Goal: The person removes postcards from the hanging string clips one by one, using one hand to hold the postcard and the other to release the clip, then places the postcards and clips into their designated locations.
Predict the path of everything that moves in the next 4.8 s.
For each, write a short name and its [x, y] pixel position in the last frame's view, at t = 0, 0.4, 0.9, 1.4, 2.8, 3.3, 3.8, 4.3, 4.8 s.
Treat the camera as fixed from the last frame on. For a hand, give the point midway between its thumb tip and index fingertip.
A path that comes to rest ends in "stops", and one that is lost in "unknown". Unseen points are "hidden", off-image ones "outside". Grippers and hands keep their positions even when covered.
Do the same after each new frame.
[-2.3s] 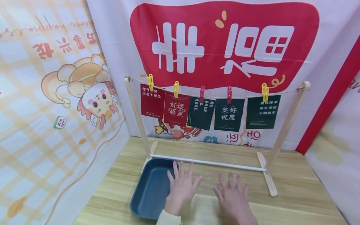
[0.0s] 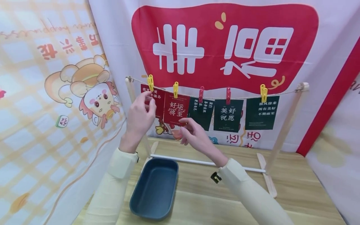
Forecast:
red postcard with two lines of small white text: [157, 104] [157, 104] [157, 104] [157, 104] [150, 105] [151, 106] [151, 107] [152, 112] [157, 122]
left hand: [150, 96] [143, 81] [146, 76] [147, 76] [152, 78] [152, 77] [152, 75] [153, 74] [147, 76]
right hand: [176, 125] [169, 116] [160, 113] [161, 109] [155, 107] [156, 106] [155, 108] [157, 115] [163, 122]

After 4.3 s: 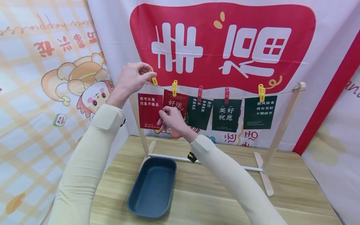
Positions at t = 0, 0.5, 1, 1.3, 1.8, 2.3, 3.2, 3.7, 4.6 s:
red postcard with two lines of small white text: [151, 111] [156, 121] [166, 129] [173, 135] [190, 145] [209, 156] [233, 176] [242, 191] [247, 199]
yellow clothespin: [154, 78] [149, 80] [139, 89] [135, 100] [136, 123] [139, 138] [149, 153] [159, 168] [159, 177]
left hand: [152, 72] [146, 75] [134, 90] [130, 102] [130, 125] [133, 139] [145, 153] [155, 167] [157, 175]
right hand: [156, 114] [162, 121] [171, 130] [178, 135] [195, 144] [214, 154] [236, 174] [247, 188] [250, 198]

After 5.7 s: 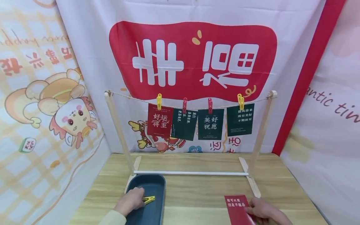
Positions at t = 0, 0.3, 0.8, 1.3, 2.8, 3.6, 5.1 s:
left hand: [141, 202] [141, 203] [148, 178] [145, 158] [146, 120] [155, 97] [160, 97]
right hand: [244, 212] [244, 210] [236, 181] [229, 164] [181, 137] [175, 131] [164, 130]

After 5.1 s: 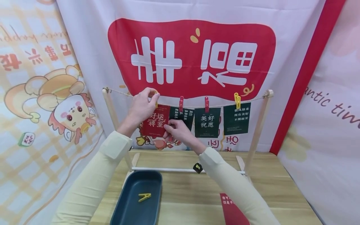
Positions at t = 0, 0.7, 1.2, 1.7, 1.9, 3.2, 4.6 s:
red postcard with four large characters 好运将至: [155, 121] [157, 122] [156, 126] [157, 131] [158, 133] [189, 154] [219, 179]
yellow clothespin: [156, 101] [157, 101] [154, 98] [154, 98] [152, 97] [135, 115] [130, 155]
left hand: [157, 95] [156, 95] [153, 91] [151, 91] [150, 92] [129, 118] [125, 158]
right hand: [161, 127] [163, 129] [163, 133] [164, 137] [166, 139] [194, 159] [224, 183]

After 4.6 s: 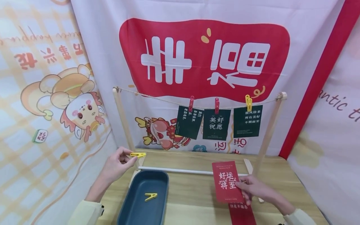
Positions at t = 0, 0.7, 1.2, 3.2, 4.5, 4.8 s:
red postcard with four large characters 好运将至: [227, 182] [236, 198] [237, 205] [240, 210] stops
yellow clothespin: [138, 154] [148, 178] [152, 193] stops
left hand: [133, 157] [144, 178] [148, 193] [147, 193] [160, 149] [162, 141]
right hand: [232, 186] [243, 203] [246, 211] [246, 215] [228, 167] [218, 157]

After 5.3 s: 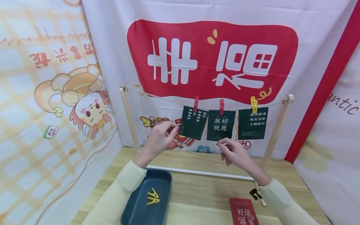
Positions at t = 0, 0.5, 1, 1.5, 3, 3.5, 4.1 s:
left hand: [176, 129] [184, 116] [189, 102] [195, 100] [197, 102] [198, 99] [197, 96]
right hand: [214, 146] [207, 141] [202, 135] [200, 131] stops

